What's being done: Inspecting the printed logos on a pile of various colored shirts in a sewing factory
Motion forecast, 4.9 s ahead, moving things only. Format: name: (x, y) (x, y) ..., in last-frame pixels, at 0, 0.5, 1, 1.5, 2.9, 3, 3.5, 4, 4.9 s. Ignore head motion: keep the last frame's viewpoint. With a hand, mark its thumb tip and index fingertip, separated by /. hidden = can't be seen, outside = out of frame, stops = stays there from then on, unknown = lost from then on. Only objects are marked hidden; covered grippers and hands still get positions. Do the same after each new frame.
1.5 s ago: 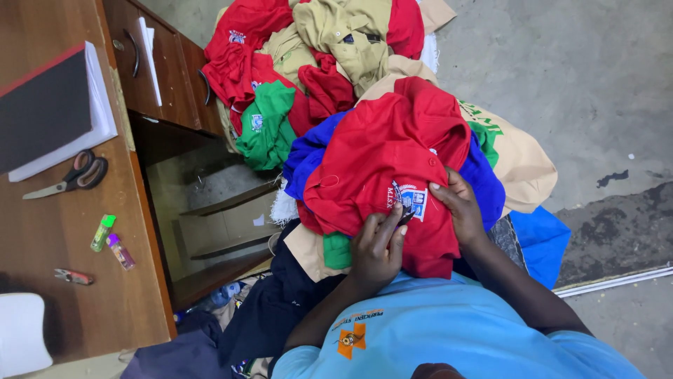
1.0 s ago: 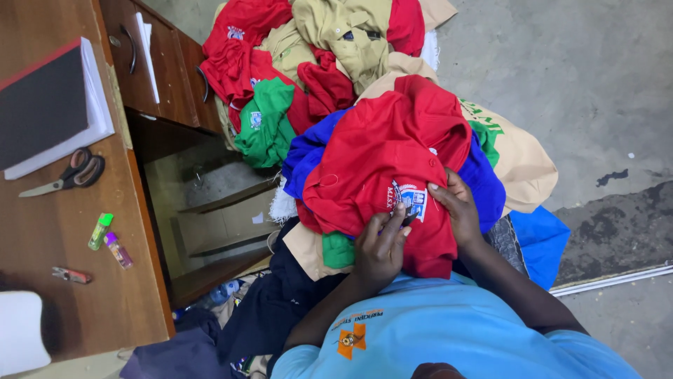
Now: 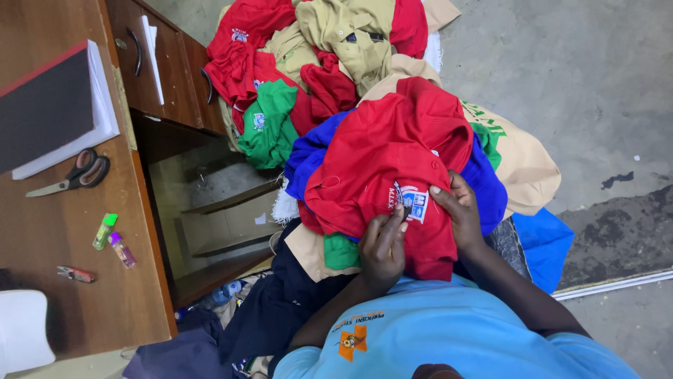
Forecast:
purple-handled thread snips: (404, 216) (413, 222) (412, 222) (407, 221) hidden hidden (347, 194) (385, 212) (388, 214)
left hand: (403, 225)/(401, 207) (412, 233)/(408, 212) (413, 233)/(411, 210) (412, 229)/(409, 211) (361, 184)/(354, 164) (389, 214)/(397, 192) (359, 180)/(358, 171) (387, 220)/(387, 197) (386, 224)/(386, 199)
right hand: (435, 188)/(439, 187) (426, 196)/(426, 180) (427, 196)/(429, 181) (422, 195)/(423, 184) (430, 175)/(417, 176) (432, 173)/(421, 177) (399, 215)/(395, 197) (436, 193)/(431, 178) (433, 196)/(430, 180)

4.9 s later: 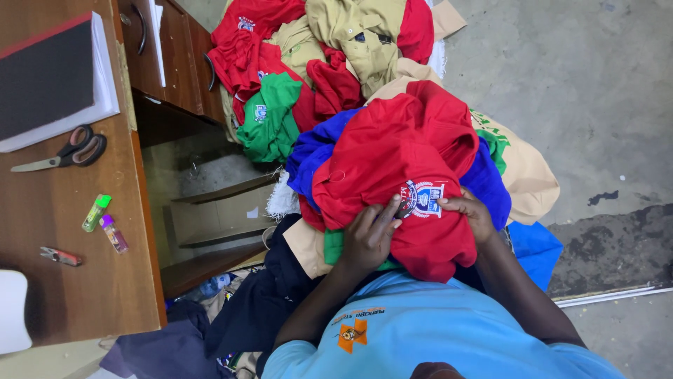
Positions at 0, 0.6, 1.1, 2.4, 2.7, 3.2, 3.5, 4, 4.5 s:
right hand: (439, 198)/(436, 182) (441, 201)/(434, 185) (445, 205)/(444, 189) (443, 215)/(443, 201) (442, 214)/(442, 201) (437, 212)/(439, 196) stops

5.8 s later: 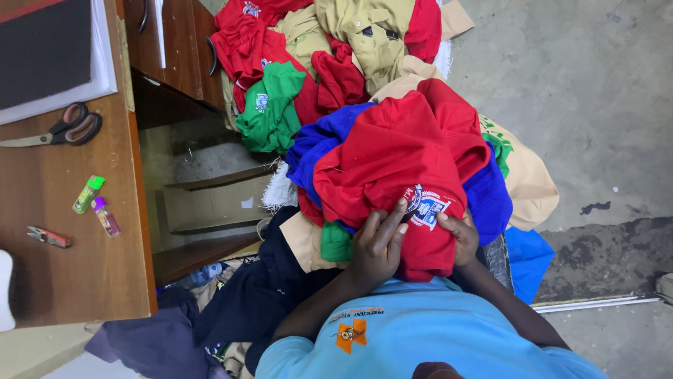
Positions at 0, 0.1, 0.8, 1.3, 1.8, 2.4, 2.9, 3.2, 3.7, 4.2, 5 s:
purple-handled thread snips: (406, 215) (406, 215) (406, 210) (403, 210) (407, 215) (403, 215) (396, 274) (387, 245) (375, 206) (386, 208) (386, 206)
left hand: (401, 228)/(405, 201) (402, 227)/(405, 201) (401, 222)/(406, 199) (400, 218)/(403, 198) (408, 229)/(406, 203) (403, 227)/(402, 202) (420, 297)/(424, 250) (343, 155)/(331, 140) (384, 209)/(380, 180) (392, 216)/(389, 191) (387, 212)/(388, 190)
right hand: (447, 217)/(449, 200) (448, 218)/(449, 201) (450, 218)/(452, 202) (447, 217)/(449, 201) (431, 218)/(433, 200) (441, 218)/(443, 203) (421, 228)/(418, 207) (417, 224)/(411, 197) (430, 221)/(415, 186) stops

